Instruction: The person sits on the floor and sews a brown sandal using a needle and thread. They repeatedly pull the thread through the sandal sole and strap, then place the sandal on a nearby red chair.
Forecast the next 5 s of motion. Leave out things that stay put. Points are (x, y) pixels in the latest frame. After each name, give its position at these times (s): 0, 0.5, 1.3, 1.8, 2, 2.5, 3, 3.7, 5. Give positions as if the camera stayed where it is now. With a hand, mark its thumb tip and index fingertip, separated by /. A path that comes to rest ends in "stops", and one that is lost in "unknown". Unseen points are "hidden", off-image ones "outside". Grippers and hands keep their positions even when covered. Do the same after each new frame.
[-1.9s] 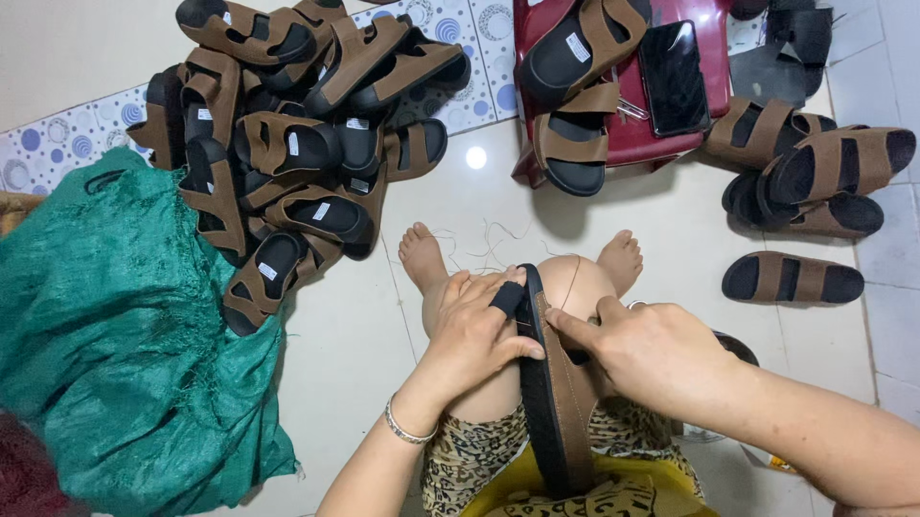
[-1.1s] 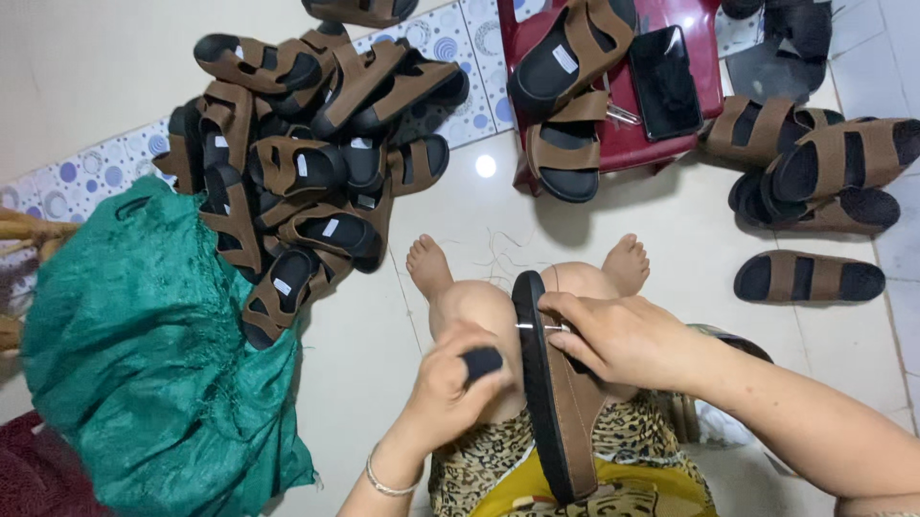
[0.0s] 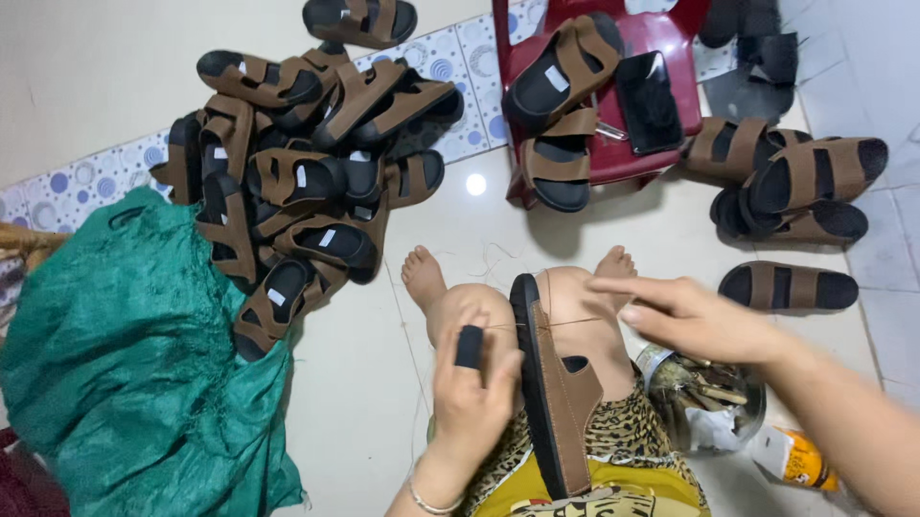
wooden-handled sewing awl: (632, 307) (708, 275) (818, 228) (604, 399) (614, 383) (704, 283) (598, 358) (557, 345) (630, 343)
brown sewing thread: (553, 325) (582, 322) (778, 242) (562, 380) (499, 313) (493, 338) (546, 355) hidden (558, 351)
left hand: (515, 350)/(486, 319) (570, 349)/(533, 361) (533, 388)/(515, 416) (490, 260)/(494, 259) (434, 226)/(454, 219) (356, 284)/(336, 301) (537, 385)/(521, 303) (544, 376)/(524, 297) (506, 391)/(516, 367)
right hand: (623, 315)/(588, 283) (586, 319)/(605, 325) (804, 217)/(815, 207) (586, 400)/(598, 407) (578, 370)/(559, 395) (690, 287)/(697, 237) (593, 381)/(555, 354) (546, 356)/(552, 340) (592, 349)/(600, 374)

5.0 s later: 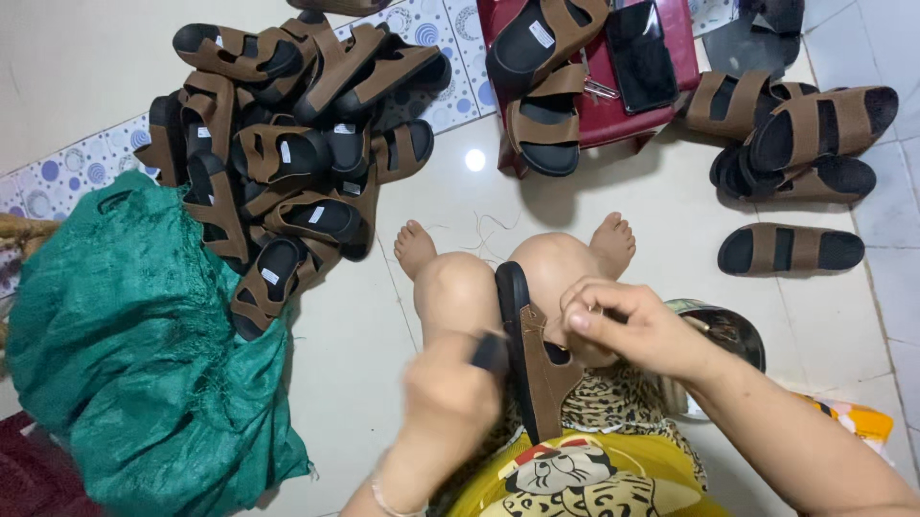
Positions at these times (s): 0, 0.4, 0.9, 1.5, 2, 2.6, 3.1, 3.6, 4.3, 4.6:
brown sandal with black sole: (533, 356) (553, 361) (541, 359) (534, 347) (529, 339) (534, 347) (536, 346) (529, 348) (542, 351) (531, 348)
wooden-handled sewing awl: (607, 312) (610, 318) hidden hidden (591, 301) (583, 311) (580, 313) (520, 309) (564, 318) (668, 304)
brown sewing thread: (538, 323) (534, 328) (534, 320) (530, 322) (505, 301) (553, 274) (552, 275) (543, 253) (529, 323) (522, 314)
left hand: (488, 365)/(498, 341) (534, 371)/(537, 389) (489, 340)/(503, 336) (467, 240)/(479, 240) (405, 192)/(422, 196) (523, 343)/(498, 256) (529, 342)/(510, 266) (528, 335)/(503, 257) (511, 339)/(510, 314) (438, 327)/(429, 308)
right hand: (568, 319)/(577, 343) (572, 322)/(577, 340) (545, 315)/(541, 309) (554, 356)/(547, 343) (563, 257)/(569, 305) (584, 321)/(540, 304) (572, 341)/(535, 312) (520, 313)/(519, 287) (582, 328)/(550, 297) (682, 319)/(645, 295)

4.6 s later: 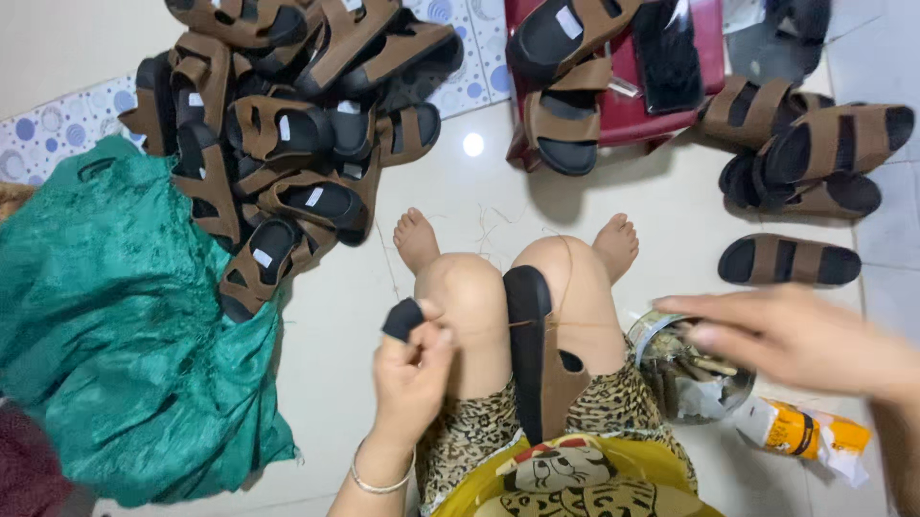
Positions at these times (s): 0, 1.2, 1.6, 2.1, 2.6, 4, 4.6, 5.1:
wooden-handled sewing awl: (681, 320) (808, 191) (745, 225) (668, 267) (591, 309) (566, 310) (646, 293) (621, 301)
brown sewing thread: (532, 323) (516, 348) (550, 333) (498, 303) (481, 319) (537, 321) (527, 312) (524, 312)
left hand: (445, 332)/(436, 313) (510, 390)/(524, 401) (434, 229)/(445, 211) (385, 207)/(405, 209) (392, 281)/(385, 272) (507, 355)/(522, 343) (511, 324)/(500, 337) (554, 347)/(553, 364)
right hand: (696, 337)/(657, 309) (791, 179)/(784, 167) (571, 353)/(571, 358) (563, 273)/(575, 320) (592, 328)/(559, 308) (570, 318)/(561, 285) (649, 306)/(604, 280) (574, 308)/(578, 325)

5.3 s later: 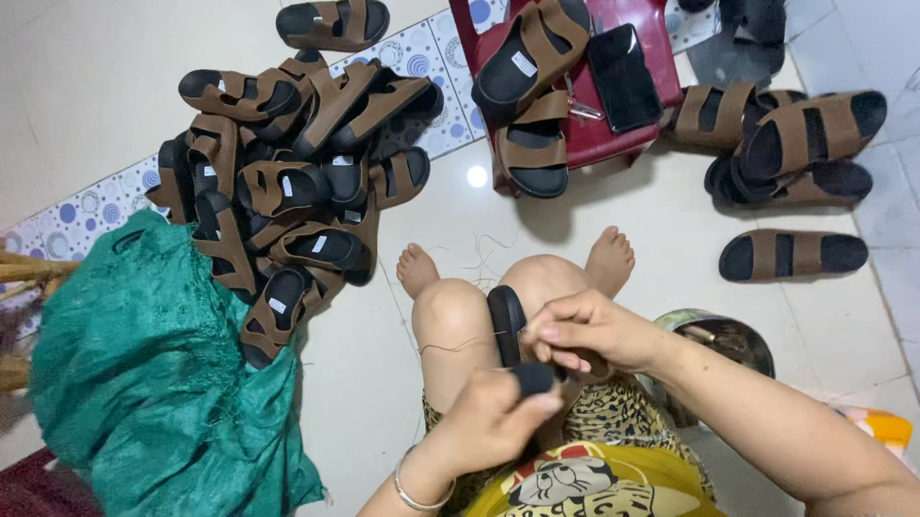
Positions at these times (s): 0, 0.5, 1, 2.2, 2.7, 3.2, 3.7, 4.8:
wooden-handled sewing awl: (586, 355) (669, 209) hidden (567, 330) (566, 329) (529, 328) (541, 334) (633, 331)
brown sewing thread: (496, 337) (537, 324) (545, 284) (540, 292) (538, 291) (530, 282) (512, 335) (558, 332)
left hand: (557, 402)/(554, 405) (475, 352)/(485, 410) (476, 262)/(476, 263) (497, 350)/(470, 281) (518, 363)/(501, 281) (519, 357)/(476, 330) (495, 350)/(496, 333) (542, 357)/(500, 302)
right hand: (541, 336)/(523, 347) (646, 195)/(644, 193) (553, 350)/(556, 352) (563, 353)/(531, 334) (568, 351)/(530, 333) (531, 340)/(527, 319) (543, 348)/(536, 318) (655, 338)/(609, 319)

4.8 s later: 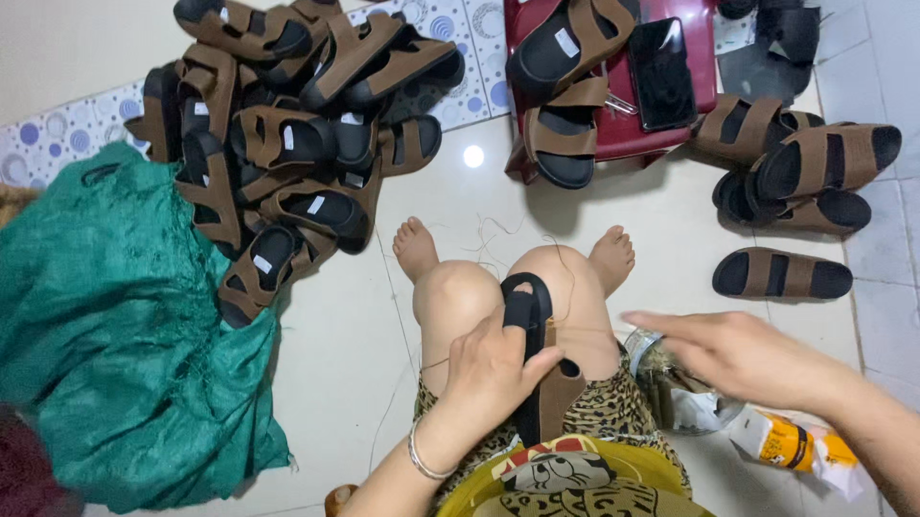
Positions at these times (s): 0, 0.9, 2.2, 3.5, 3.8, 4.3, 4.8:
wooden-handled sewing awl: (650, 336) hidden hidden (601, 332) (591, 322) (600, 325) (756, 268)
brown sewing thread: (575, 329) (555, 345) (525, 325) (526, 325) (526, 325) (526, 327) (537, 324)
left hand: (558, 352)/(521, 291) (532, 347)/(524, 315) (470, 340)/(467, 314) (476, 341)/(476, 325) (478, 342)/(477, 327) (469, 336)/(475, 326) (389, 314)/(365, 281)
right hand: (673, 346)/(625, 321) (582, 392)/(582, 400) (572, 326)/(563, 325) (567, 330)/(544, 330) (555, 324)/(556, 336) (570, 327)/(561, 344) (723, 256)/(724, 239)

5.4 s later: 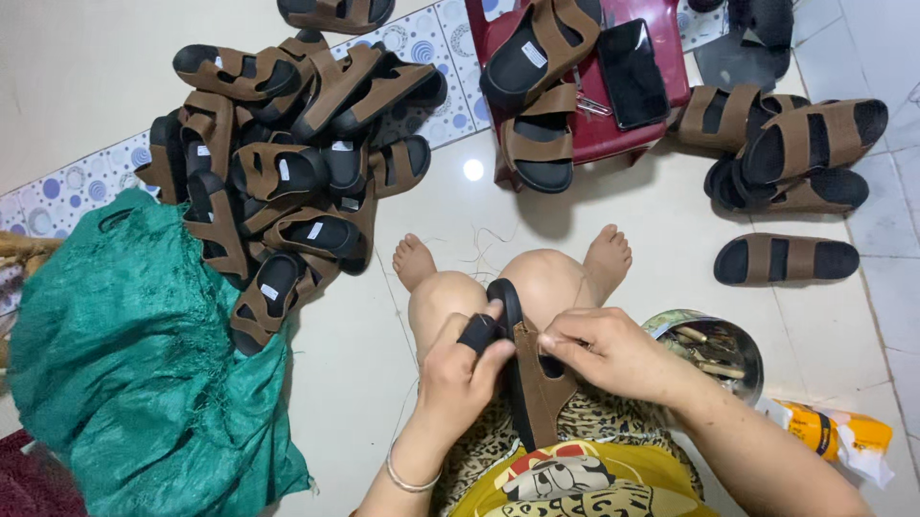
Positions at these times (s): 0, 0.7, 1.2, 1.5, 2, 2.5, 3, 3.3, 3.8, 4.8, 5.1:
wooden-handled sewing awl: hidden hidden hidden (741, 246) (722, 252) (702, 258) (680, 265) (624, 333) (590, 357) (591, 312) (592, 311)
brown sewing thread: (529, 333) (510, 304) (523, 325) (515, 324) (556, 321) (556, 321) (555, 309) (559, 310) (513, 339) (436, 366) (436, 348)
red-handled thread snips: (592, 106) (592, 106) (592, 106) (592, 106) (582, 100) (586, 123) (697, 200) (610, 331) (550, 389) (552, 324) (555, 316)
left hand: (506, 344)/(495, 304) (479, 325)/(471, 337) (483, 314)/(470, 326) (320, 328)/(313, 312) (463, 340)/(479, 343) (467, 333)/(486, 339) (483, 333)/(494, 332) (547, 345)/(522, 360) (488, 344)/(486, 379) (498, 412)/(515, 381) (496, 356)/(482, 384)
right hand: (541, 343)/(564, 360) (547, 304)/(539, 348) (569, 286)/(567, 330) (710, 238)/(707, 228) (592, 123)/(592, 121) (592, 144)/(597, 141) (684, 207)/(672, 177) (623, 301)/(588, 288) (544, 358)/(550, 330) (557, 312)/(552, 291) (558, 304)/(553, 286)

